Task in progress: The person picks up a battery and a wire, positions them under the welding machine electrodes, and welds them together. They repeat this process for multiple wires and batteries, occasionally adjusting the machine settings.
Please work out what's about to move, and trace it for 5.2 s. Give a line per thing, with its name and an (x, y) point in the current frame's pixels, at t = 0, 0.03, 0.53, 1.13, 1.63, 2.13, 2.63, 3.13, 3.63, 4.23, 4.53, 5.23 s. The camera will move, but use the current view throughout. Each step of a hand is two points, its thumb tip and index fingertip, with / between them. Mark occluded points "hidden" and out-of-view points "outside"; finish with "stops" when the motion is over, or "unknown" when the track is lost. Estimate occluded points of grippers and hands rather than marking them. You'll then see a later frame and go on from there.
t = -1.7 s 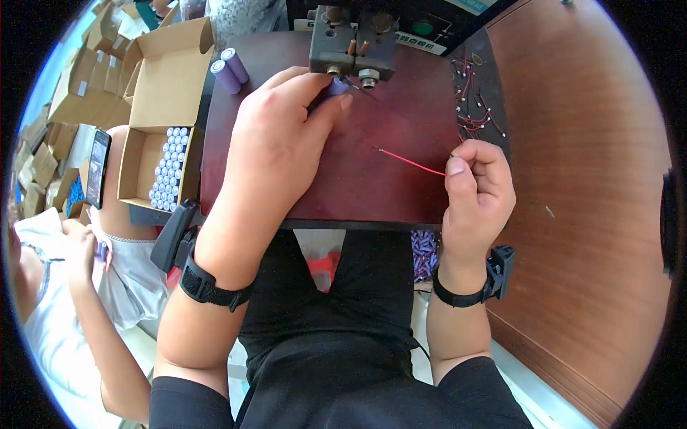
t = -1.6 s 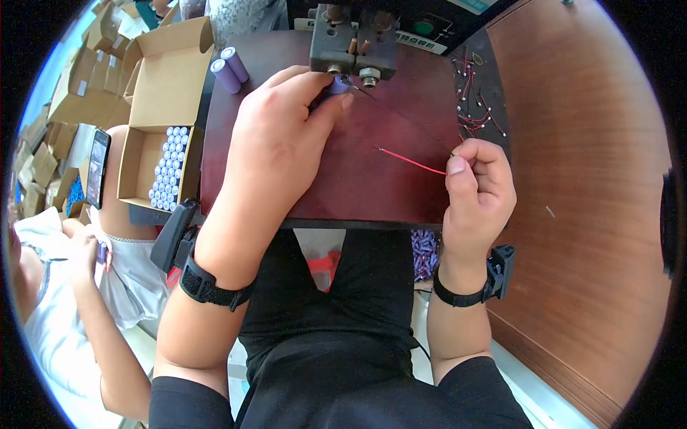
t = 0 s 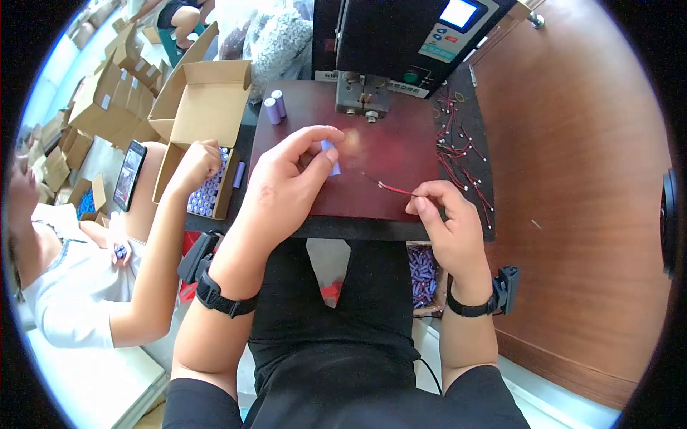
purple cylindrical battery: (331, 158) (330, 158) (344, 137) (349, 124) (349, 120) (349, 121) (348, 138) (357, 119) (356, 120) stops
red and black wire lead: (408, 193) (410, 192) (427, 165) (425, 146) (424, 144) (418, 143) (421, 146) (416, 144) (415, 148) (413, 149) (413, 147) (408, 143)
left hand: (331, 154)/(336, 141) (332, 158)/(337, 143) (346, 148)/(341, 128) (346, 135)/(339, 124) (351, 132)/(341, 119) (351, 133)/(341, 123) (352, 150)/(345, 124) (360, 130)/(348, 119) (361, 131)/(346, 120) (356, 131)/(343, 121) (356, 129)/(343, 122) (356, 135)/(344, 123)
right hand: (417, 202)/(415, 197) (418, 202)/(416, 197) (429, 170)/(432, 165) (430, 153)/(433, 149) (428, 148)/(430, 146) (422, 147)/(423, 142) (424, 151)/(426, 137) (418, 153)/(418, 140) (415, 155)/(414, 143) (412, 155)/(412, 144) (413, 155)/(413, 143) (409, 147)/(410, 146)

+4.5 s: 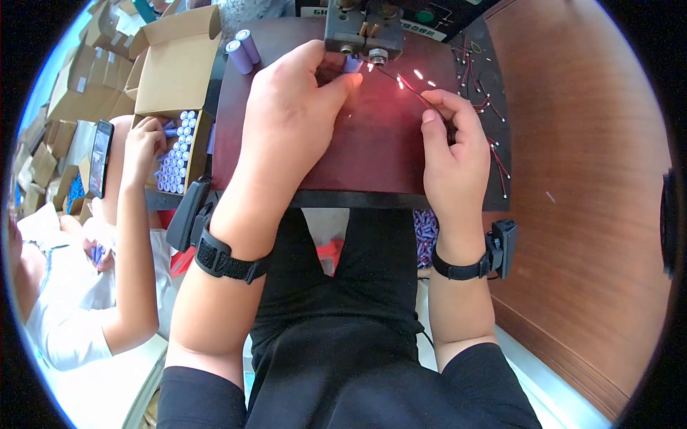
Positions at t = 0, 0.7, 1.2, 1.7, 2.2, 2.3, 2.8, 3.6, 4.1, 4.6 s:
purple cylindrical battery: (351, 65) (347, 69) (328, 113) (345, 112) (354, 85) (349, 78) (346, 68) (349, 65) stops
red and black wire lead: (428, 104) (421, 98) (410, 115) (409, 138) (406, 87) (403, 84) (398, 74) stops
left hand: (354, 79)/(336, 70) (354, 87)/(338, 72) (337, 125)/(335, 93) (347, 129)/(341, 105) (359, 98)/(347, 83) (359, 91)/(342, 79) (354, 79)/(336, 76) (355, 78)/(337, 77) (354, 78)/(336, 78) (358, 80)/(332, 81)
right hand: (427, 114)/(427, 99) (423, 103)/(424, 102) (416, 124)/(427, 92) (422, 135)/(421, 78) (425, 82)/(419, 48) (422, 77)/(416, 45) (412, 70)/(415, 45) (415, 70)/(414, 43) (420, 72)/(417, 42) (410, 74)/(415, 47)

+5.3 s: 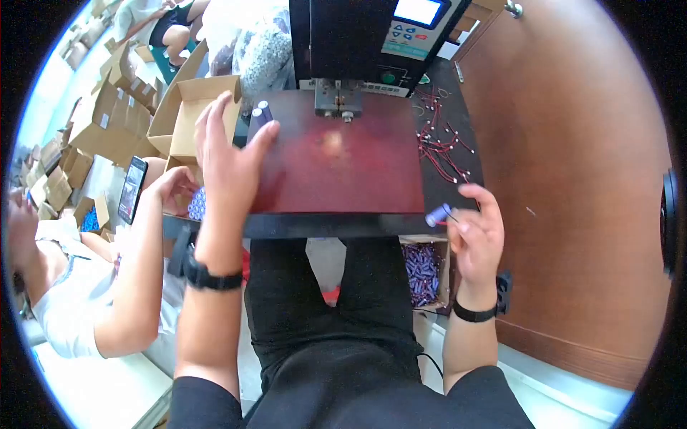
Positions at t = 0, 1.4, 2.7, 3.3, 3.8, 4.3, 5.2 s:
purple cylindrical battery: (266, 113) (310, 130) (324, 134) (328, 126) (331, 120) stops
purple cylindrical battery: (258, 120) (302, 139) (313, 143) (317, 135) (319, 128) stops
left hand: (270, 123)/(238, 99) (316, 137)/(307, 125) (328, 144)/(324, 130) (331, 137)/(323, 126) (333, 133)/(325, 121) (335, 132)/(327, 123) (338, 130)/(326, 121)
right hand: (457, 219)/(457, 184) (460, 148)/(462, 149) (416, 156)/(417, 147) (429, 146)/(427, 139) (433, 150)/(429, 143) (432, 150)/(430, 141) (424, 148)/(424, 137)

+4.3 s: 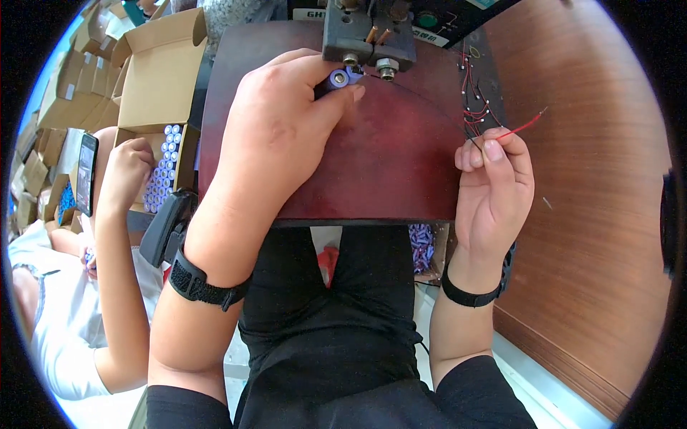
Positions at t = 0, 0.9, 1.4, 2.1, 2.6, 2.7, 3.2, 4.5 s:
purple cylindrical battery: (353, 74) (352, 73) (336, 75) (347, 109) (343, 89) (345, 85) (348, 79) (345, 77)
purple cylindrical battery: (333, 83) (332, 79) (320, 89) (324, 108) (314, 106) (316, 100) (320, 98) (316, 92)
red and black wire lead: (494, 139) (484, 130) (470, 119) (430, 114) (426, 136) (423, 130) (413, 116) (412, 112)
left hand: (352, 93)/(340, 77) (356, 90)/(337, 73) (347, 98)/(328, 79) (336, 124)/(334, 95) (343, 106)/(332, 80) (343, 103)/(331, 80) (346, 96)/(330, 77) (349, 91)/(329, 77)
right hand: (495, 145)/(493, 132) (483, 139)/(483, 122) (462, 128)/(463, 114) (437, 122)/(440, 115) (430, 148)/(438, 142) (427, 143)/(437, 136) (414, 128)/(424, 120) (414, 125)/(423, 119)

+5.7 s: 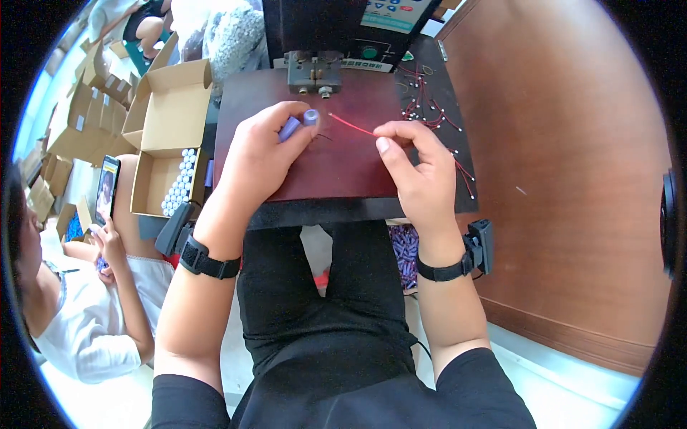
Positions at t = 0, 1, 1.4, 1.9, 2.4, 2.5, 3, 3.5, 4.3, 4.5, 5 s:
purple cylindrical battery: (309, 119) (312, 107) (312, 105) (312, 104) (391, 164) (431, 208) hidden hidden hidden hidden hidden
purple cylindrical battery: (289, 129) (292, 119) (293, 116) (292, 115) (288, 140) (276, 129) (293, 122) (297, 116) (303, 132) (309, 132) (309, 135)
red and black wire lead: (374, 134) (362, 111) (363, 110) (359, 111) (424, 173) (457, 215) hidden hidden hidden hidden hidden
red and black wire lead: hidden hidden hidden hidden hidden hidden hidden hidden (408, 142) (400, 141) (385, 164)
left hand: (312, 129)/(306, 112) (309, 116)/(307, 104) (314, 113)/(307, 102) (312, 113)/(302, 105) (313, 133)/(304, 116) (299, 127)/(295, 111) (306, 127)/(306, 110) (305, 121)/(304, 103) (315, 137)/(309, 122) (314, 142)/(311, 125) (313, 143)/(310, 125)
right hand: (383, 143)/(382, 141) (365, 116)/(369, 111) (366, 116)/(369, 109) (367, 115)/(367, 110) (436, 175)/(438, 171) (467, 217)/(467, 214) (430, 163)/(436, 155) (459, 133)/(460, 130) (416, 148)/(407, 150) (405, 149)/(397, 148) (390, 173)/(393, 164)

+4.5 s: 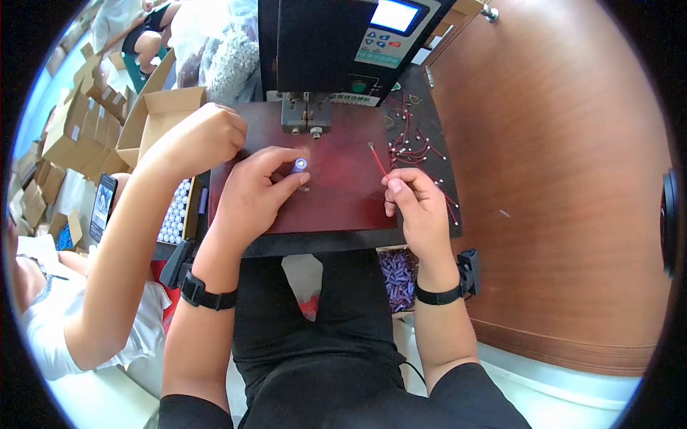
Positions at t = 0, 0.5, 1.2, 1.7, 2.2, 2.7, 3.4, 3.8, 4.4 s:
purple cylindrical battery: (298, 166) (298, 169) (295, 159) (304, 145) (303, 145) (304, 140) (297, 174) (294, 161) (303, 143)
red and black wire lead: (385, 175) (371, 197) (378, 191) (369, 163) (363, 158) (367, 153) (367, 140) (353, 159) (337, 139)
left hand: (303, 176)/(301, 159) (302, 178)/(300, 160) (299, 169)/(295, 151) (307, 155)/(298, 144) (306, 154)/(297, 143) (304, 152)/(296, 141) (300, 187)/(297, 157) (300, 175)/(297, 156) (305, 154)/(301, 143)
right hand: (390, 183)/(382, 182) (375, 205)/(378, 197) (382, 198)/(383, 193) (376, 172)/(377, 166) (367, 169)/(371, 164) (369, 165)/(374, 160) (376, 155)/(373, 144) (361, 160)/(362, 154) (342, 147)/(345, 143)

